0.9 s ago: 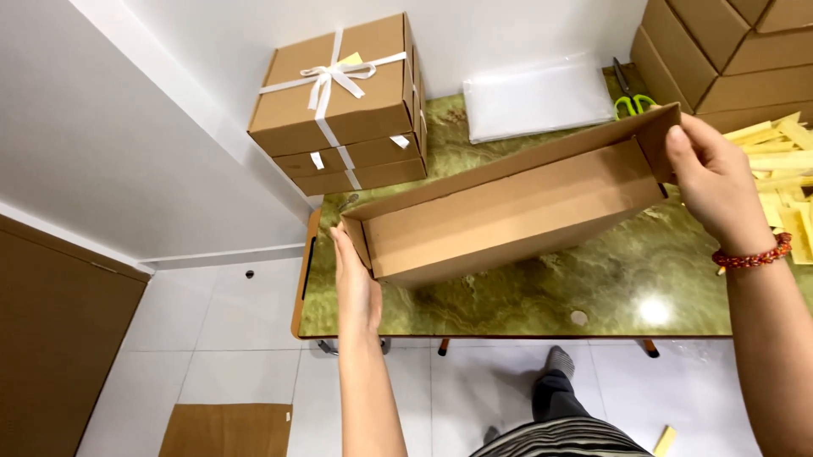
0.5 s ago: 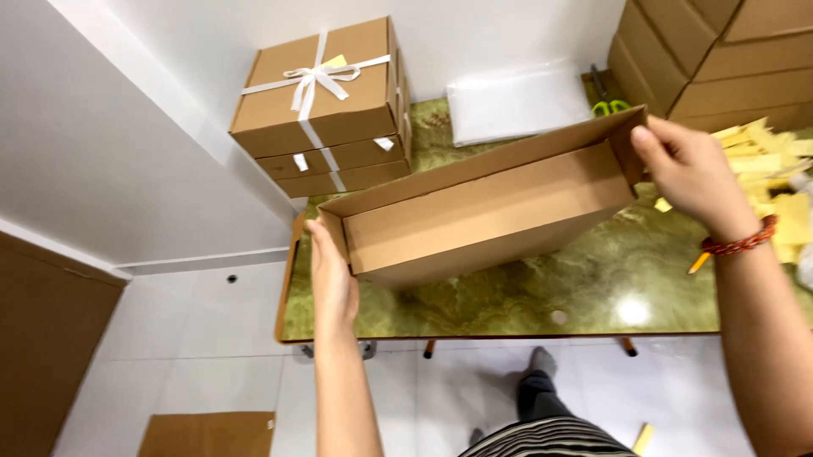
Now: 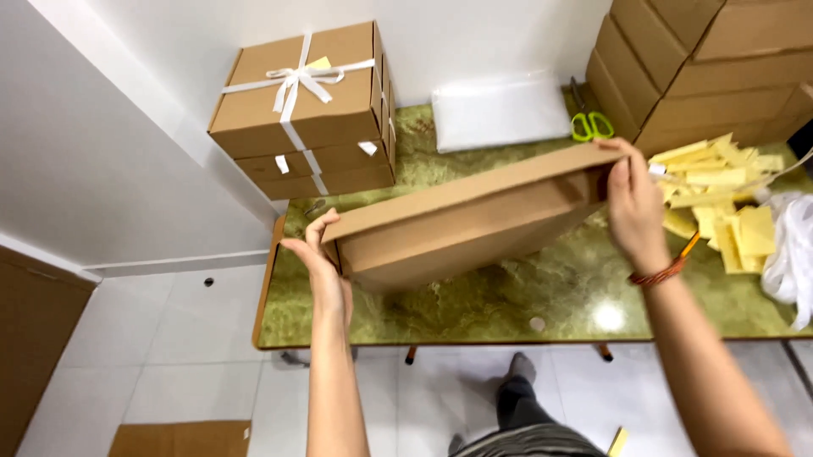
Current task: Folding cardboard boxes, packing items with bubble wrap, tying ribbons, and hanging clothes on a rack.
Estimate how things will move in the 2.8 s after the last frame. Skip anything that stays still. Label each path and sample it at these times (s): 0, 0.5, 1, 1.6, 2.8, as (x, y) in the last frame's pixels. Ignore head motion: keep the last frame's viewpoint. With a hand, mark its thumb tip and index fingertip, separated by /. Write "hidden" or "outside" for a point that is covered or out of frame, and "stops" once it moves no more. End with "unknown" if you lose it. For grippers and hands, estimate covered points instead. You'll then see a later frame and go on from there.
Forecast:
plain brown cardboard box: (473, 220) (476, 225) (500, 216) outside outside
left hand: (283, 244)/(337, 217) (369, 255)/(325, 213) (375, 237)/(366, 215) (658, 28)/outside outside
right hand: (618, 161)/(601, 144) (611, 204)/(643, 179) (630, 218)/(671, 180) outside outside

